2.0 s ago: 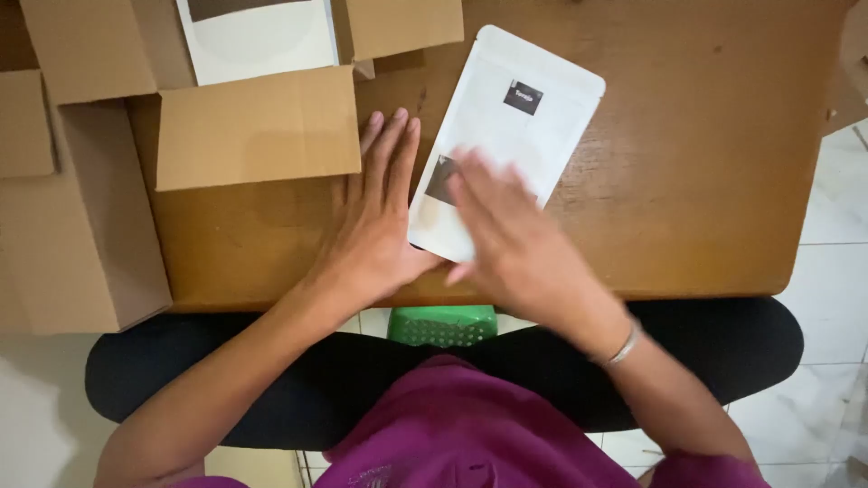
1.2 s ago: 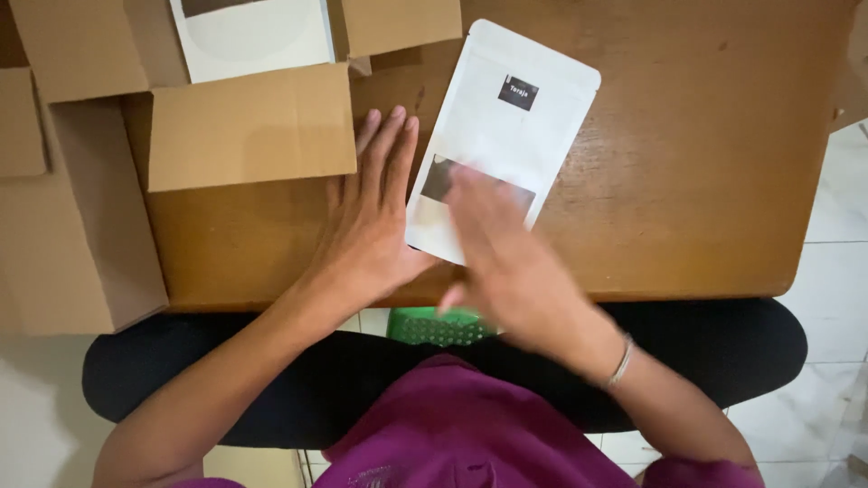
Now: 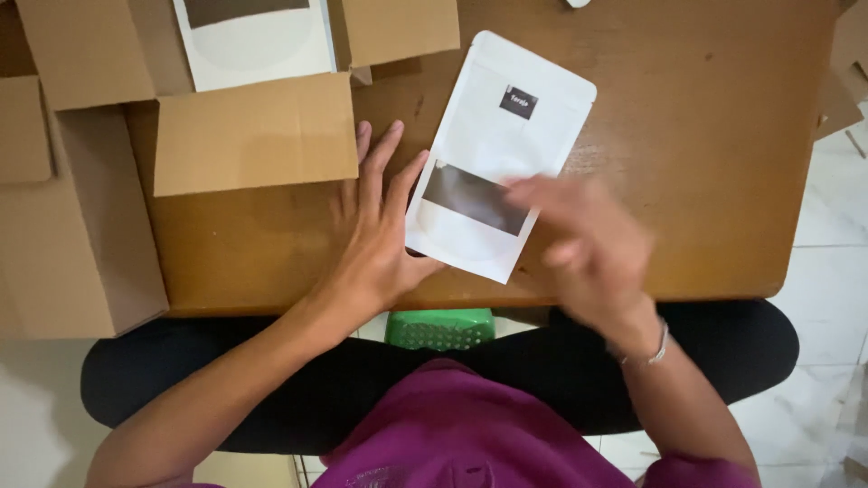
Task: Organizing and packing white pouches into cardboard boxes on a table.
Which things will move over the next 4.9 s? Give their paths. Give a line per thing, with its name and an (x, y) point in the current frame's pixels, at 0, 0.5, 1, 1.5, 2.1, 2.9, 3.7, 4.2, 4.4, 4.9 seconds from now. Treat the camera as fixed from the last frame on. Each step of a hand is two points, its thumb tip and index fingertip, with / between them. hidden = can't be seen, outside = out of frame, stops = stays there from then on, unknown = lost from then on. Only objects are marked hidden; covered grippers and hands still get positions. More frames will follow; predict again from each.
white pouch with label and window: (499, 156) (539, 164) (512, 115) (504, 110) (479, 128) (461, 157) (487, 122) (483, 119) stops
left hand: (456, 257)/(425, 156) (449, 242)/(469, 215) (427, 238)/(432, 206) (460, 282)/(422, 170) (418, 239)/(397, 157) (413, 194)/(420, 191) (405, 150)/(405, 126) (400, 162)/(413, 153) (389, 156)/(406, 151) (383, 157)/(401, 139)
right hand: (561, 257)/(519, 198) (736, 166)/(673, 142) (610, 158)/(629, 110) (496, 181)/(523, 127) (548, 177)/(536, 152) (525, 163)/(510, 166) (535, 183)/(551, 180) (563, 148)/(567, 134) (543, 159)/(549, 141) (552, 154)/(532, 148)

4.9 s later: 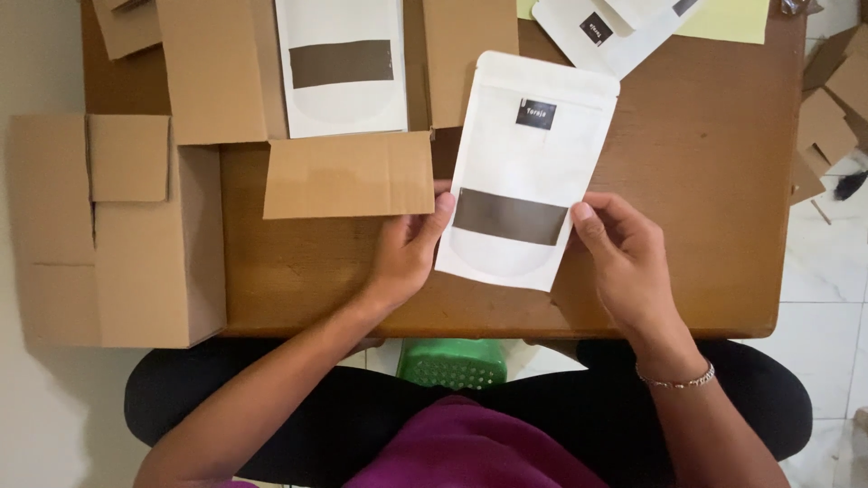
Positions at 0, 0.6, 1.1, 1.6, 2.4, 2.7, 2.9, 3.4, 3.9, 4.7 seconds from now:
white pouch with label and window: (523, 172) (531, 184) (512, 183) (514, 188) (515, 185) (516, 187) (517, 185) (519, 176) (546, 151) (462, 170)
left hand: (444, 201)/(455, 188) (469, 223)/(465, 212) (473, 231)/(472, 212) (484, 256)/(472, 210) (468, 243)/(474, 209) (483, 248)/(482, 203) (488, 253)/(484, 206) (487, 245)/(482, 209) (487, 241)/(481, 221) (494, 254)/(490, 213)
right hand: (585, 206)/(566, 201) (575, 216)/(565, 213) (536, 236)/(536, 208) (525, 247)/(527, 230) (543, 231)/(530, 216) (522, 248)/(534, 215) (520, 247)/(537, 212) (505, 261)/(523, 244) (515, 250)/(535, 240) (482, 298)/(488, 228)

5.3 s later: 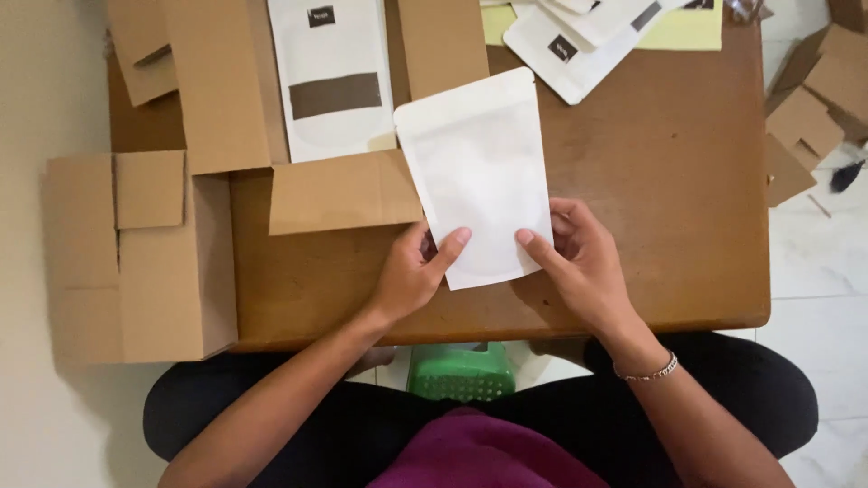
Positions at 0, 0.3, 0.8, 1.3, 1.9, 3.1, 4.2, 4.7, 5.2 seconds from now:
white pouch with label and window: (479, 183) (478, 192) (494, 211) (506, 223) (496, 210) (491, 205) (488, 200) (492, 205) (502, 214)
left hand: (473, 227)/(454, 246) (446, 225)/(447, 255) (465, 248)/(469, 244) (460, 231)/(471, 268) (443, 224)/(454, 239) (441, 215)/(453, 234) (441, 228)/(469, 241) (444, 232)/(467, 241) (445, 233)/(462, 224)
right hand: (521, 235)/(532, 203) (547, 220)/(531, 211) (577, 215)/(558, 192) (471, 293)/(506, 217) (472, 293)/(489, 198) (458, 323)/(461, 225) (489, 298)/(533, 211) (468, 291)/(500, 203) (454, 297)/(456, 210)

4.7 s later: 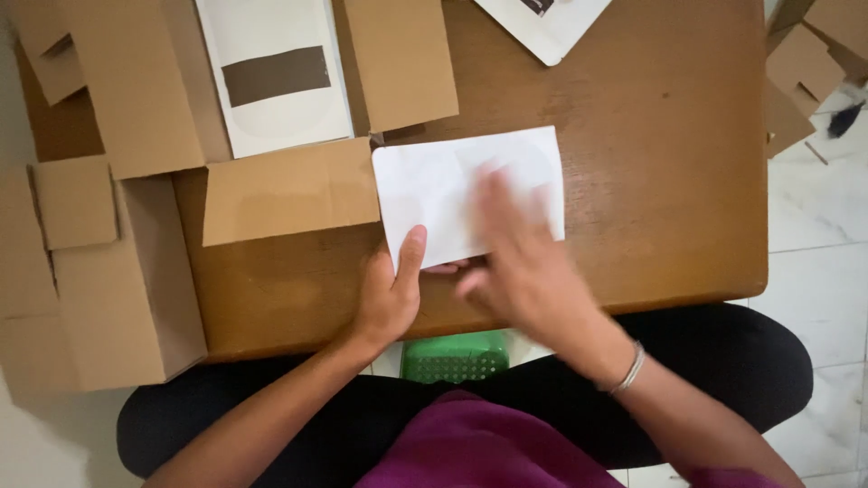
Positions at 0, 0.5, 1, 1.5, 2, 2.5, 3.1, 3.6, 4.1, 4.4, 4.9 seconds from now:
white pouch with label and window: (472, 197) (488, 207) (494, 219) (482, 216) (469, 196) (457, 184) (451, 186) (467, 192) (467, 203) (614, 128) (472, 180)
left hand: (419, 233)/(447, 236) (420, 233)/(441, 217) (417, 253)/(459, 279) (400, 252)/(416, 283) (385, 238)/(386, 273) (391, 236)/(446, 249) (413, 225)/(454, 231) (413, 227)/(459, 262) (414, 271)/(433, 239) (443, 268)/(418, 186) (458, 270)/(449, 246)
right hand: (451, 294)/(480, 195) (435, 304)/(432, 206) (458, 262)/(466, 170) (464, 278)/(499, 166) (446, 323)/(472, 213) (444, 329)/(464, 223) (513, 227)/(544, 144) (491, 243)/(520, 154) (512, 243)/(489, 171) (564, 202)/(563, 197) (478, 272)/(484, 253)

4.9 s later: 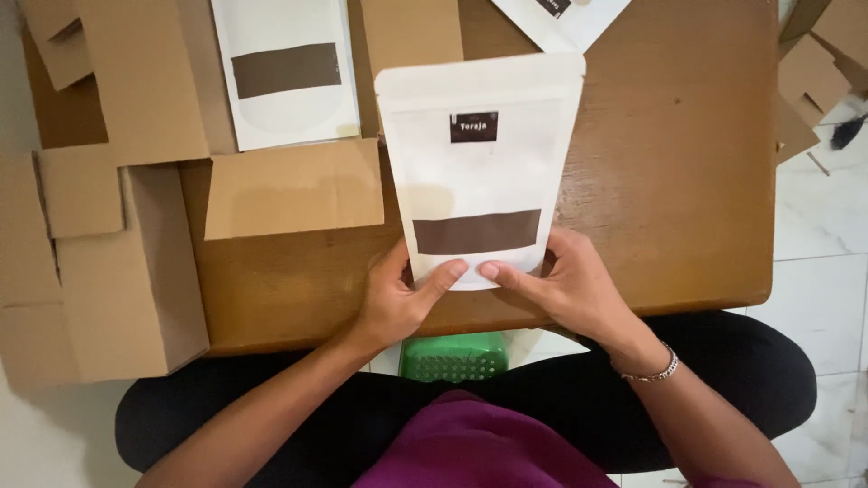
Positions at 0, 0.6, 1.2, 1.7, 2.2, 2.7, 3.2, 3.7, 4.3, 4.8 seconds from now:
white pouch with label and window: (477, 179) (505, 192) (561, 83) (583, 64) outside (276, 42) stops
white pouch with label and window: (567, 16) (567, 16) (567, 16) (567, 16) (567, 16) (567, 16) (567, 16) outside (635, 23) (493, 215)
left hand: (463, 268)/(455, 244) (458, 261)/(453, 241) (461, 307)/(475, 298) (327, 186)/(317, 153) (400, 235)/(387, 186) (420, 280)/(420, 273) (441, 295)/(446, 281) (457, 292)/(459, 283) (443, 282)/(456, 259) (451, 261)/(459, 246)
right hand: (483, 271)/(490, 252) (492, 267)/(494, 241) (582, 201)/(560, 187) (594, 196)/(578, 171) (408, 185)/(418, 96) (352, 182)/(333, 134) (589, 93)/(586, 75) (529, 113)/(545, 69) (716, 58)/(709, 25) (577, 175)/(605, 115)

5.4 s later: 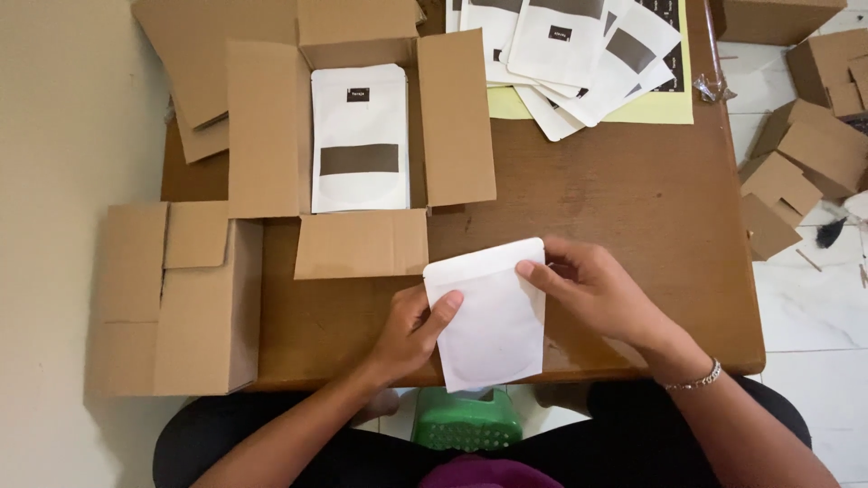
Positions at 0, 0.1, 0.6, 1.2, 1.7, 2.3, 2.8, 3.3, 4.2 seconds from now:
white pouch with label and window: (490, 316) (491, 319) (484, 326) (486, 333) (479, 332) (487, 338) (494, 337) (493, 338) (476, 331)
left hand: (459, 294)/(449, 329) (457, 294)/(450, 330) (452, 285)/(453, 320) (450, 295)/(443, 331) (459, 290)/(451, 324) (442, 288)/(444, 330) (460, 297)/(450, 335) (468, 295)/(448, 331) (439, 284)/(440, 319)
right hand: (524, 269)/(514, 255) (527, 273)/(520, 274) (529, 274)/(537, 292) (523, 296)/(544, 324) (511, 290)/(530, 318) (504, 296)/(473, 277) (498, 290)/(475, 282) (493, 295)/(500, 298) (507, 292)/(514, 299)

